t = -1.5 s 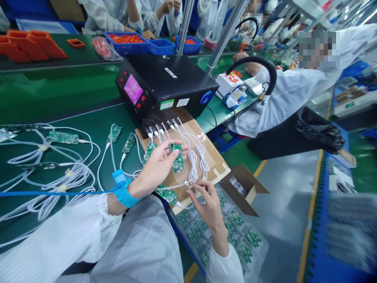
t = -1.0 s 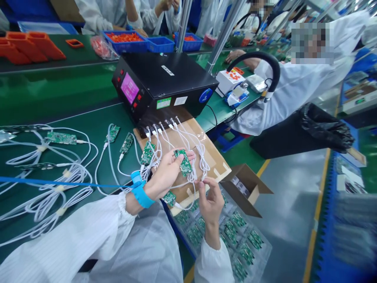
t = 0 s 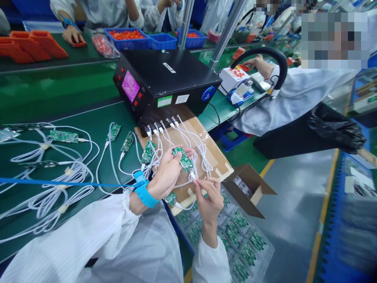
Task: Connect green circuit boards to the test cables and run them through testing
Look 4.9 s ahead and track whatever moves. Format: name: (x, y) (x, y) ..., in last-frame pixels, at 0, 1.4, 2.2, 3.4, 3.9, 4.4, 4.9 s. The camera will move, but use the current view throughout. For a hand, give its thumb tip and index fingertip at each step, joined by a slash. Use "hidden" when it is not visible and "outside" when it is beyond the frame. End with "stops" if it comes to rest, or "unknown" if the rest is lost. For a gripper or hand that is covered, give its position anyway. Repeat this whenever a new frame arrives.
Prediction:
green circuit board: (183, 160) (182, 159) (191, 155) (202, 167) (206, 169) (208, 168) (205, 169)
white test cable: (206, 164) (204, 164) (206, 162) (207, 150) stops
left hand: (182, 151)/(184, 145) (181, 153)/(184, 148) (201, 154)/(199, 150) (207, 157)/(209, 158) (216, 157)/(210, 157) (214, 157)/(209, 157) (212, 157)/(210, 159)
right hand: (195, 181)/(194, 182) (192, 180)/(191, 181) (226, 185)/(221, 179) (212, 158)/(209, 158) (216, 160)/(212, 161) (219, 162)/(216, 154) (213, 160)/(212, 157)

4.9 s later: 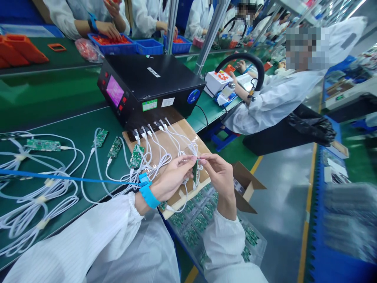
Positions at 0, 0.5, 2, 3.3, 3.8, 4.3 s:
green circuit board: (196, 170) (199, 171) (189, 180) (189, 179) hidden hidden
white test cable: (193, 149) (192, 149) (187, 156) (187, 156) hidden hidden
left hand: (199, 157)/(198, 159) (202, 159)/(198, 159) (141, 122)/(139, 108) unknown
right hand: (200, 160)/(199, 157) (202, 162)/(201, 161) (179, 180)/(179, 177) unknown

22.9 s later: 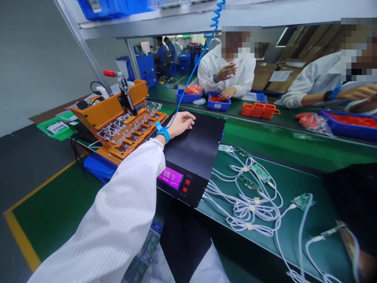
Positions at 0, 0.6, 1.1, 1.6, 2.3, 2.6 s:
green circuit board: (249, 183) (249, 183) (249, 183) (248, 175) (264, 185) (313, 189)
white test cable: (255, 201) (255, 201) (255, 201) (255, 201) (252, 209) (259, 206)
left hand: (191, 121)/(195, 120) (191, 121)/(195, 120) (194, 120)/(198, 116) (273, 188)/(259, 171) (270, 190)/(262, 199) (260, 186)/(257, 196)

